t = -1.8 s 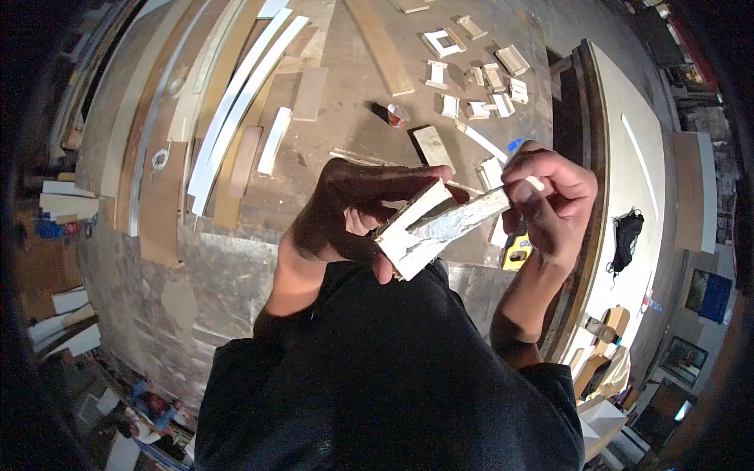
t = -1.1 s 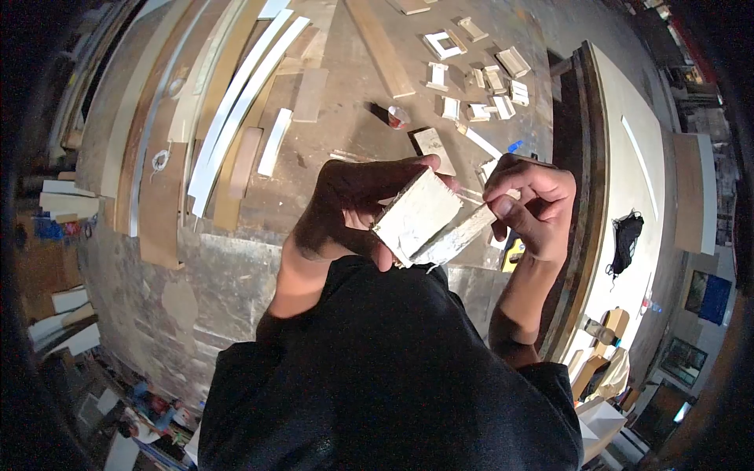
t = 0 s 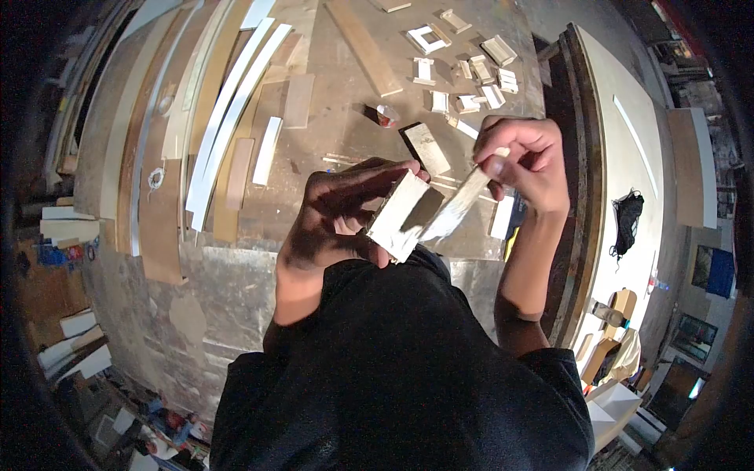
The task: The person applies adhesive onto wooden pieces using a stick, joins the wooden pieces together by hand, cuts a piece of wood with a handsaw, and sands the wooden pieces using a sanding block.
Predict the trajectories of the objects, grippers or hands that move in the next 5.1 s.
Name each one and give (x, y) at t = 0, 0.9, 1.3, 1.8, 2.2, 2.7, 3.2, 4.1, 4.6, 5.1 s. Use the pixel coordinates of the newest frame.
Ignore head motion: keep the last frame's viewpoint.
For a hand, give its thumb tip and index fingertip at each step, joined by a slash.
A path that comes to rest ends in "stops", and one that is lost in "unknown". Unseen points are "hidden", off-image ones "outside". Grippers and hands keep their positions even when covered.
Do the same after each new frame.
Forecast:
small flat plywood piece: (401, 217) (404, 188) (418, 197) (423, 200) (422, 199) (410, 189) (411, 193) (416, 188) (411, 176) (413, 176)
wooden glue spreader stick: (464, 198) (477, 210) (463, 210) (476, 188) (477, 192) (480, 192) (465, 192) (481, 169) (465, 187) (470, 209)
left hand: (383, 278)/(411, 166) (407, 234)/(387, 135) (420, 243)/(410, 146) (427, 245)/(415, 146) (427, 247)/(415, 145) (416, 241)/(398, 135) (399, 249)/(403, 137) (408, 247)/(405, 138) (407, 229)/(396, 130) (406, 228)/(401, 132)
right hand: (484, 160)/(481, 156) (498, 207)/(496, 195) (484, 201)/(482, 195) (500, 180)/(495, 177) (501, 179)/(493, 173) (502, 186)/(495, 184) (489, 200)/(493, 192) (507, 186)/(509, 177) (490, 204)/(490, 197) (495, 214)/(495, 209)

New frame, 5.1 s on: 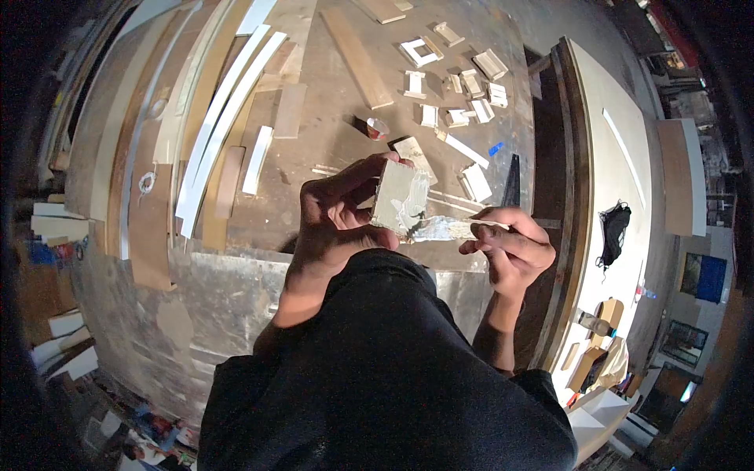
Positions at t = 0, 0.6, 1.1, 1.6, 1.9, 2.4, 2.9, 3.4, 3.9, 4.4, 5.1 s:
small flat plywood piece: (401, 199) (404, 210) (410, 235) (409, 249) (408, 241) (398, 231) (395, 222) (390, 217) (380, 203) (380, 191) (389, 190)
wooden glue spreader stick: (455, 230) (467, 226) (468, 237) (476, 230) (470, 236) (471, 216) (464, 217) (454, 212) (444, 221) (448, 229) (443, 182)
left hand: (392, 250)/(389, 154) (394, 255)/(393, 155) (395, 298)/(411, 181) (391, 300)/(415, 207) (391, 296)/(415, 194) (387, 274)/(398, 180) (390, 278)/(392, 164) (386, 272)/(380, 159) (369, 256)/(373, 149) (373, 237)/(372, 144) (381, 231)/(377, 148)
right hand: (478, 234)/(478, 229) (493, 228)/(488, 219) (500, 224)/(487, 218) (509, 206)/(492, 210) (517, 220)/(496, 212) (504, 224)/(492, 213) (508, 226)/(488, 235) (489, 227)/(484, 208) (480, 232)/(478, 208) (476, 236)/(473, 210) (482, 188)/(471, 178)

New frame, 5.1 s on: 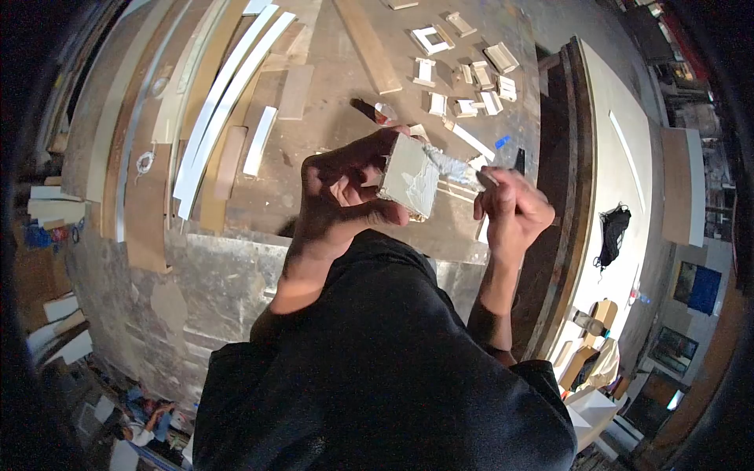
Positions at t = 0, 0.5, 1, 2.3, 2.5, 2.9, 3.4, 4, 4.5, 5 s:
small flat plywood piece: (410, 177) (410, 177) (410, 177) (400, 168) (393, 158) (375, 147) (281, 157) (279, 158) (274, 159) (293, 168)
wooden glue spreader stick: (461, 172) (459, 192) (467, 225) (453, 157) (445, 208) (428, 190) (393, 114) (387, 112) stops
square plywood block with white mark: hidden hidden hidden hidden hidden hidden (326, 182) (326, 182) (326, 182) (355, 150)
right hand: (501, 181)/(489, 170) (498, 195)/(486, 186) (504, 225)/(486, 201) (491, 167)/(477, 158) (490, 199)/(466, 183) (460, 192)/(446, 180) (405, 115)/(412, 115) (387, 111)/(402, 112) (341, 199)/(340, 176) (361, 174)/(349, 147)

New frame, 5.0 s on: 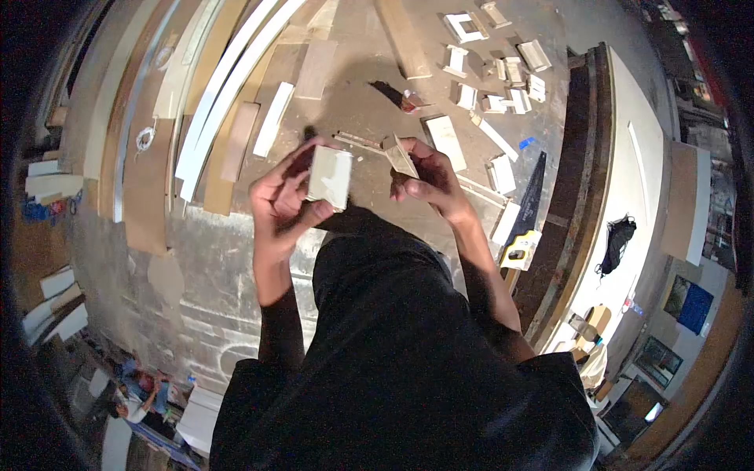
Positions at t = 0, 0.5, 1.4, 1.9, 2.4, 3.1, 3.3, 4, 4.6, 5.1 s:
small flat plywood piece: (330, 177) (387, 185) (444, 178) (444, 186) (450, 199) (463, 204) (460, 201) (464, 199) (470, 207) (493, 190)
square plywood block with white mark: (399, 157) (475, 180) (503, 211) (496, 216) (493, 225) (503, 228) (504, 224) (504, 224) (508, 228) (522, 212)
left hand: (334, 205)/(311, 141) (391, 232)/(373, 124) (448, 240)/(446, 116) (445, 251)/(447, 124) (447, 265)/(455, 136) (466, 265)/(467, 140) (461, 259)/(466, 139) (467, 258)/(466, 140) (472, 269)/(473, 148) (473, 256)/(471, 144)
right hand: (407, 188)/(389, 148) (508, 220)/(460, 139) (457, 260)/(509, 171) (452, 265)/(504, 175) (450, 274)/(504, 182) (459, 276)/(508, 188) (465, 269)/(506, 185) (465, 263)/(505, 185) (467, 270)/(510, 191) (486, 246)/(516, 179)

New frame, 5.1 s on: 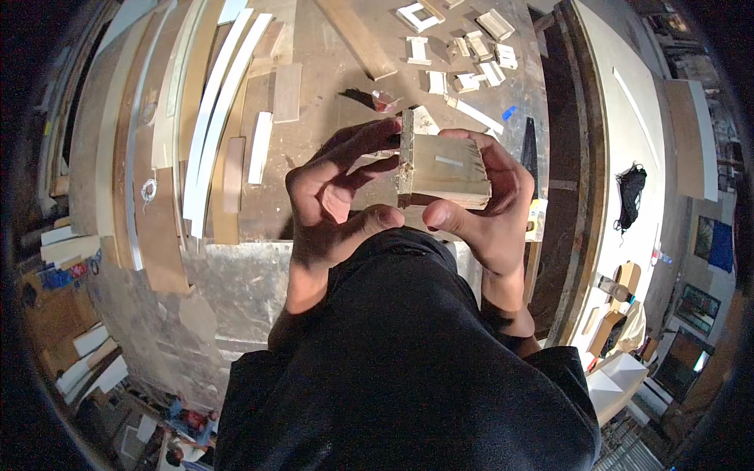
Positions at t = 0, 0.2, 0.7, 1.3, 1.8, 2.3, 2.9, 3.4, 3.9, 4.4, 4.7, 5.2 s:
small flat plywood piece: (406, 157) (407, 156) (413, 153) (415, 144) (390, 120) (408, 135) (429, 184) (457, 203) (463, 191) stops
square plywood block with white mark: (449, 171) (449, 170) (452, 172) (456, 166) (422, 157) (420, 180) (381, 200) (409, 217) (415, 207) stops
left hand: (401, 224)/(378, 123) (407, 222)/(381, 125) (413, 210)/(398, 129) (413, 205)/(402, 134) (406, 181)/(382, 139) (430, 232)/(411, 157) (315, 174)/(408, 139) (346, 178)/(419, 164) (395, 209)/(384, 149) (430, 238)/(395, 160) (429, 241)/(393, 167) (433, 243)/(391, 156)
right hand: (417, 213)/(446, 141) (419, 211)/(445, 137) (418, 212)/(442, 147) (423, 204)/(451, 138) (426, 210)/(458, 124) (433, 212)/(452, 155) (450, 237)/(457, 160) (450, 266)/(446, 170) (455, 244)/(450, 166) (452, 245)/(456, 168) (449, 247)/(454, 171) (456, 252)/(457, 163)

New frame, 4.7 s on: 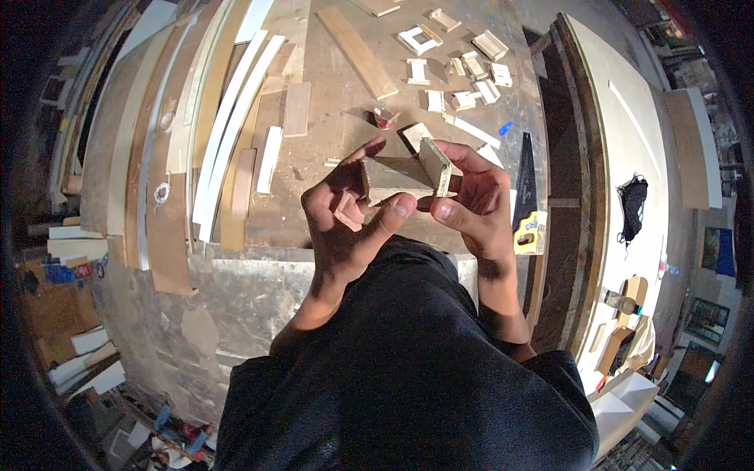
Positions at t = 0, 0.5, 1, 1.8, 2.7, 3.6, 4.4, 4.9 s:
small flat plywood piece: (436, 166) (437, 159) (435, 157) (426, 149) (322, 173) (372, 128) (399, 148) (391, 163)
square plywood block with white mark: (397, 179) (396, 174) (401, 180) (392, 173) (295, 200) (347, 161) (402, 178) (392, 189)
left hand: (407, 200)/(377, 142) (409, 199)/(375, 133) (424, 205)/(366, 122) (412, 196)/(359, 124) (318, 214)/(263, 167) (377, 194)/(313, 142) (393, 206)/(381, 147) (370, 202)/(372, 174)
right hand: (426, 208)/(430, 147) (430, 206)/(432, 138) (450, 202)/(439, 165) (425, 194)/(425, 170) (344, 219)/(338, 188) (340, 212)/(383, 138) (431, 212)/(436, 146) (483, 177)/(488, 171)

